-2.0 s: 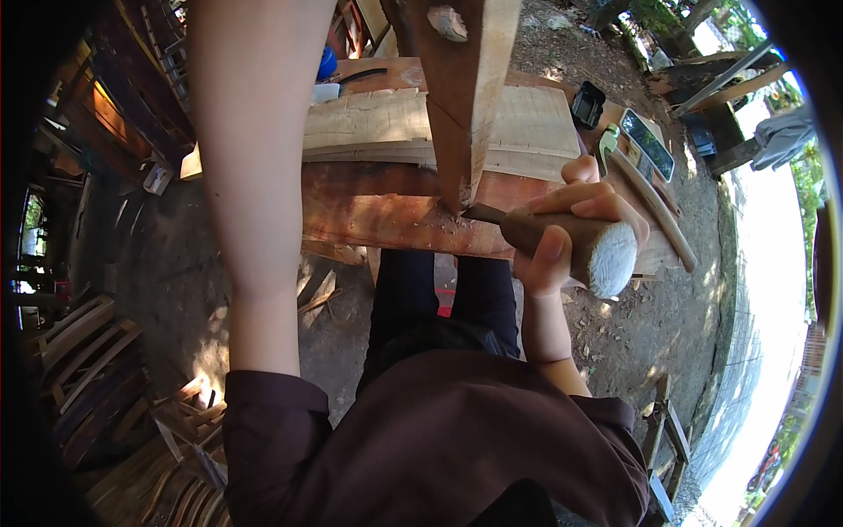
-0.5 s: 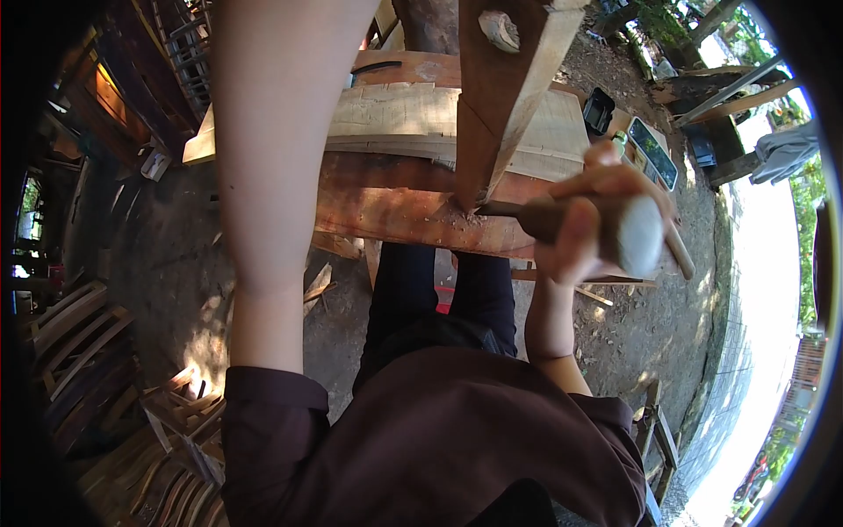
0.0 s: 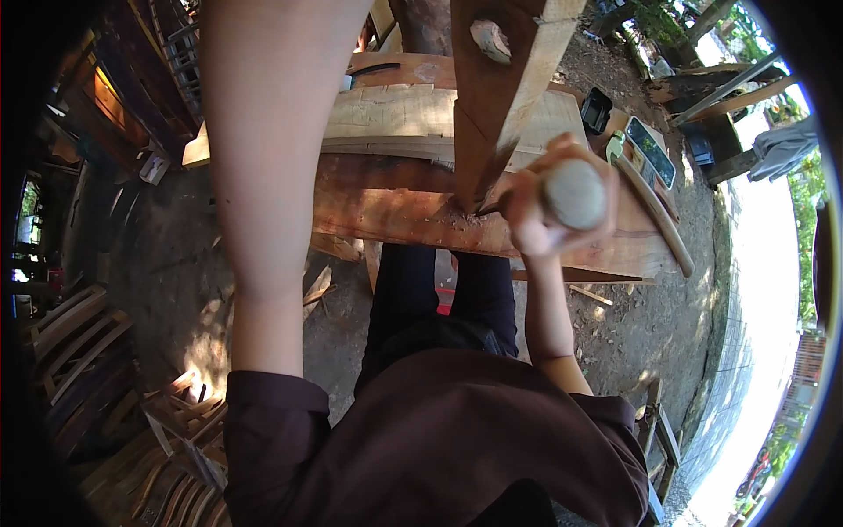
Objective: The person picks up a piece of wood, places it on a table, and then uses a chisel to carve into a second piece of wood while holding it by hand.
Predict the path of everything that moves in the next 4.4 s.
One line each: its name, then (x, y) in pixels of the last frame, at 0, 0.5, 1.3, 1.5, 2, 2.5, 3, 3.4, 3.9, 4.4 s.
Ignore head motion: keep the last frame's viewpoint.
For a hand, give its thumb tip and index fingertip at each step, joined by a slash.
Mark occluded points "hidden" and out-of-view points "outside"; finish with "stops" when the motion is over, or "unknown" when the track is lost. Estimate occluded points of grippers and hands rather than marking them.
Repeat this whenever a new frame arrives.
tapered wooden piece with a round hole: hidden hidden (299, 259) (331, 257) (406, 252) (456, 224) (445, 230) (441, 226) stops
wooden-handled chisel: hidden hidden (562, 245) (604, 263) (589, 260) (557, 261) (527, 242) (525, 242) (538, 234) (540, 239)

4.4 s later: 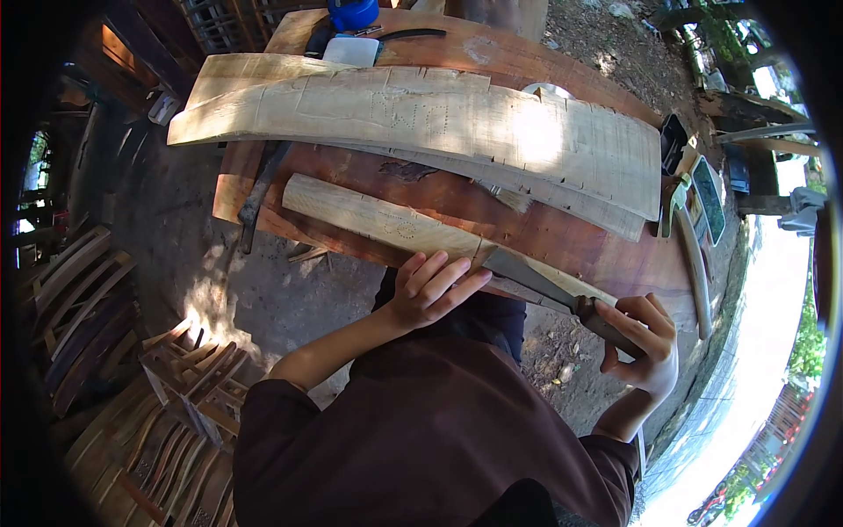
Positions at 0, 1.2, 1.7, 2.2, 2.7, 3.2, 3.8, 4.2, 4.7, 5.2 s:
wooden-handled chisel: (578, 304) (570, 279) (572, 275) (568, 275) (555, 273) (576, 277) (577, 280) (575, 277) (568, 277) (556, 274)
right hand: (610, 347)/(603, 298) (598, 315)/(587, 271) (598, 314)/(592, 266) (588, 315)/(583, 270) (585, 313)/(581, 268) (599, 319)/(590, 273) (605, 319)/(595, 275) (605, 317)/(595, 273) (598, 319)/(591, 275) (589, 316)/(581, 274)

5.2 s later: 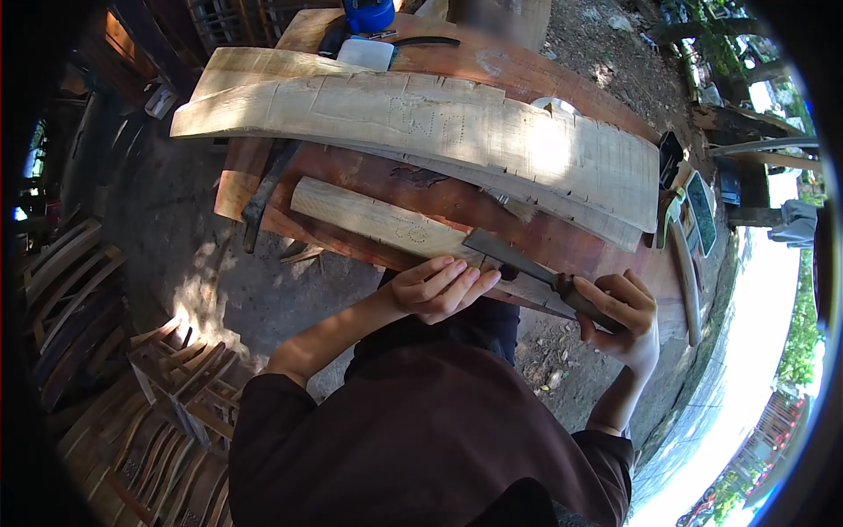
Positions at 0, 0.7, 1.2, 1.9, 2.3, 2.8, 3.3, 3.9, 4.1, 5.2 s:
wooden-handled chisel: (558, 282) (572, 282) (574, 278) (578, 282) (596, 290) (601, 287) (573, 281) (596, 287) (571, 276) (561, 274)
right hand: (588, 322)/(583, 282) (596, 317)/(586, 276) (600, 313)/(590, 272) (605, 319)/(598, 277) (617, 329)/(615, 287) (618, 324)/(617, 286) (602, 321)/(596, 284) (616, 323)/(613, 287) (599, 317)/(594, 280) (593, 317)/(588, 278)

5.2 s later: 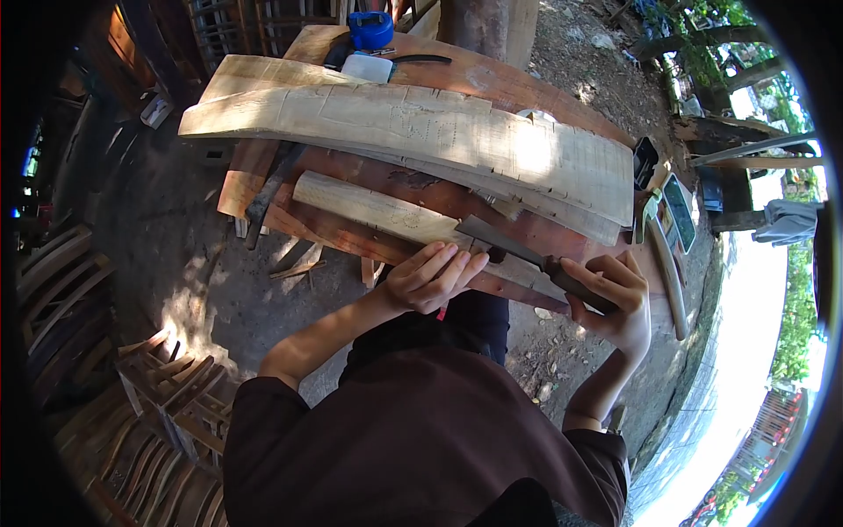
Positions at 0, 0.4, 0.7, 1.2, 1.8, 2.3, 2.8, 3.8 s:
tapered wooden piece with a round hole: (450, 233) (451, 237) (452, 237) (453, 234) (451, 232) (500, 258) (516, 265) (214, 416)
wooden-handled chisel: (547, 265) (532, 261) (535, 261) (553, 265) (550, 261) (646, 307) (690, 324) (651, 403)
left hand: (473, 273)/(486, 262) (473, 271)/(486, 260) (474, 271)/(486, 260) (470, 267)/(485, 261) (472, 272)/(484, 259) (506, 318)/(511, 272) (567, 324)/(589, 280) unknown
right hand: (579, 305)/(571, 264) (571, 300)/(561, 260) (574, 302)/(565, 259) (586, 299)/(574, 259) (587, 300)/(576, 255) (634, 347)/(662, 307) (680, 367)/(694, 324) (672, 457)/(668, 388)

